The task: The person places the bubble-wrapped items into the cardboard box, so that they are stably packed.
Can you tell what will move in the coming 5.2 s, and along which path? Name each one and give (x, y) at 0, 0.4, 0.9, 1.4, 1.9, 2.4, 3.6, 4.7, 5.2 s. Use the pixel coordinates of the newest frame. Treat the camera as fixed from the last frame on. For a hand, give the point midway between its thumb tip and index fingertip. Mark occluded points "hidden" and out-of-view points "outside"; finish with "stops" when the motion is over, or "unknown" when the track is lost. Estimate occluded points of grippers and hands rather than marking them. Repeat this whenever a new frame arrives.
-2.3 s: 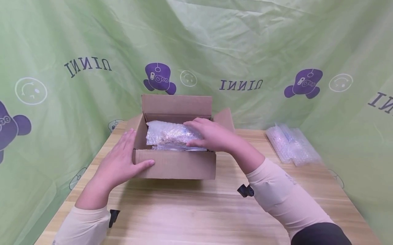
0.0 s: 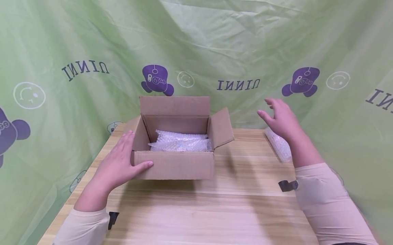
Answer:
pinkish bubble-wrapped packet: (279, 145) (279, 145) (277, 141) (274, 142) (274, 142) (273, 142) (261, 116) (201, 107) (179, 133)
right hand: (263, 105) (276, 124) (281, 141) (278, 150) (278, 149) (278, 150) (270, 121) (214, 110) (189, 132)

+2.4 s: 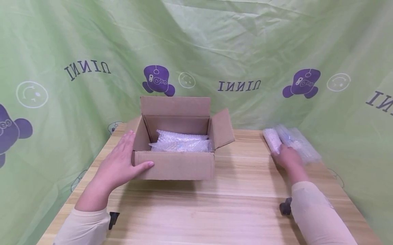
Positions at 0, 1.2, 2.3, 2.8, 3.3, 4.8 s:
pinkish bubble-wrapped packet: (274, 143) (262, 117) (202, 108) (180, 133) (177, 142) (180, 145)
right hand: (279, 151) (271, 122) (215, 110) (190, 132) (187, 140) (211, 114)

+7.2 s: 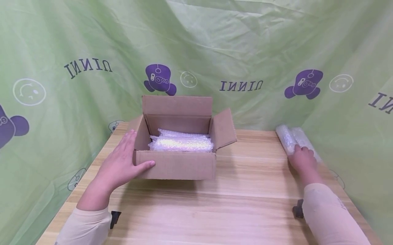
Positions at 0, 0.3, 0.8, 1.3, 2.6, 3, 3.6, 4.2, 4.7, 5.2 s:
bluish bubble-wrapped packet: (288, 142) (285, 142) (279, 129) (266, 113) (198, 109) (183, 125) (180, 129) (180, 130) (180, 130) (182, 133)
right hand: (297, 151) (294, 147) (287, 135) (276, 119) (212, 111) (195, 124) (191, 130) (193, 129) (195, 129) (213, 115)

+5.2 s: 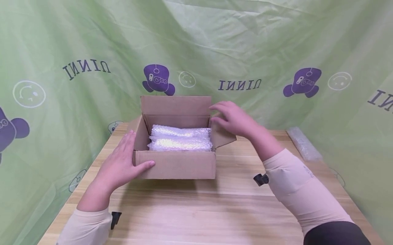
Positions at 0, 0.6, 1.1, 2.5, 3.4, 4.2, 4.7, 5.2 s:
whitish bubble-wrapped packet: (303, 144) (303, 144) hidden (303, 143) (301, 143) (284, 128) (273, 115) (239, 104)
right hand: (211, 115) (257, 105) (289, 123) (309, 155) (309, 150) (296, 135) (288, 122) (259, 112)

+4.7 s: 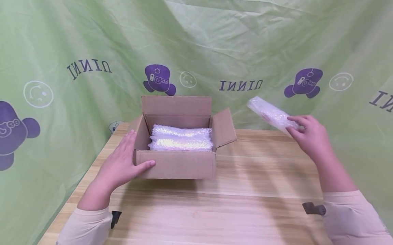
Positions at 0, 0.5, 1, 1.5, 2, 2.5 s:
whitish bubble-wrapped packet: (273, 115) (240, 104) (198, 118) (186, 131) (182, 130) (180, 130)
right hand: (289, 122) (260, 112) (219, 121) (203, 131) (198, 133) (190, 139)

